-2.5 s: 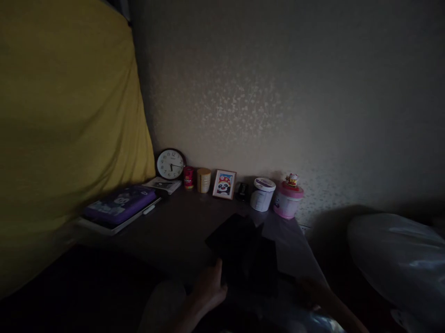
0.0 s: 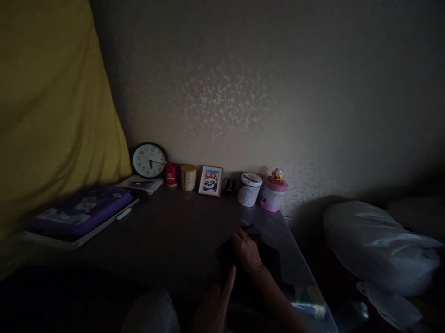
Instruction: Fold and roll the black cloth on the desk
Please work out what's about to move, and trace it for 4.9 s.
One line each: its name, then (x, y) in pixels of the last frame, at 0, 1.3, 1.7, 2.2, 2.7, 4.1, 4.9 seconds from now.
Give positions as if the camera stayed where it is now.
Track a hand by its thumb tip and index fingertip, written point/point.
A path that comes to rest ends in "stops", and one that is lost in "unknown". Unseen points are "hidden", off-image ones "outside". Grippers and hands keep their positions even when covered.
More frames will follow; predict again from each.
left hand: (214, 305)/(231, 272) (217, 303)/(230, 274) (222, 309)/(228, 269) (223, 307)/(227, 268) (223, 306)/(225, 268) (219, 312)/(232, 273) (222, 306)/(227, 272)
right hand: (235, 239)/(230, 238) (239, 243)/(234, 242) (273, 243)/(267, 238) (286, 292)/(276, 281) (272, 268)/(264, 262) (228, 243)/(222, 241) (247, 232)/(244, 224)

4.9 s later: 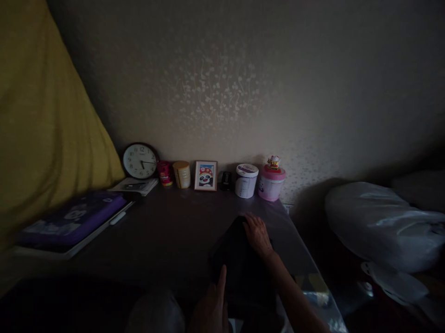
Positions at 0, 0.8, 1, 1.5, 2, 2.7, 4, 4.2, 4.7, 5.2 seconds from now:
black cloth: (243, 262) (244, 265) (244, 264) (243, 265) (243, 262) (237, 262) (235, 255) (235, 254) (236, 257) (239, 260)
left hand: (221, 304)/(225, 268) (222, 302)/(221, 269) (221, 301)/(220, 268) (221, 297)/(218, 265) (219, 292)/(216, 264) (221, 298)/(218, 268) (223, 289)/(224, 262) (224, 290)/(222, 261) stops
right hand: (243, 225)/(240, 217) (274, 246)/(266, 238) (283, 268)/(274, 257) (279, 276)/(269, 263) (276, 269)/(267, 260) (232, 230)/(225, 228) (228, 252)/(223, 251) (228, 242)/(223, 237) (230, 231)/(226, 229) (266, 236)/(260, 232)

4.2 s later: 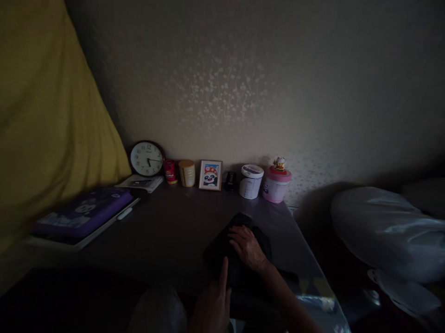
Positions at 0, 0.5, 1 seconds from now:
right hand: (233, 242)/(228, 237) (235, 231)/(230, 229) (270, 238)/(265, 234)

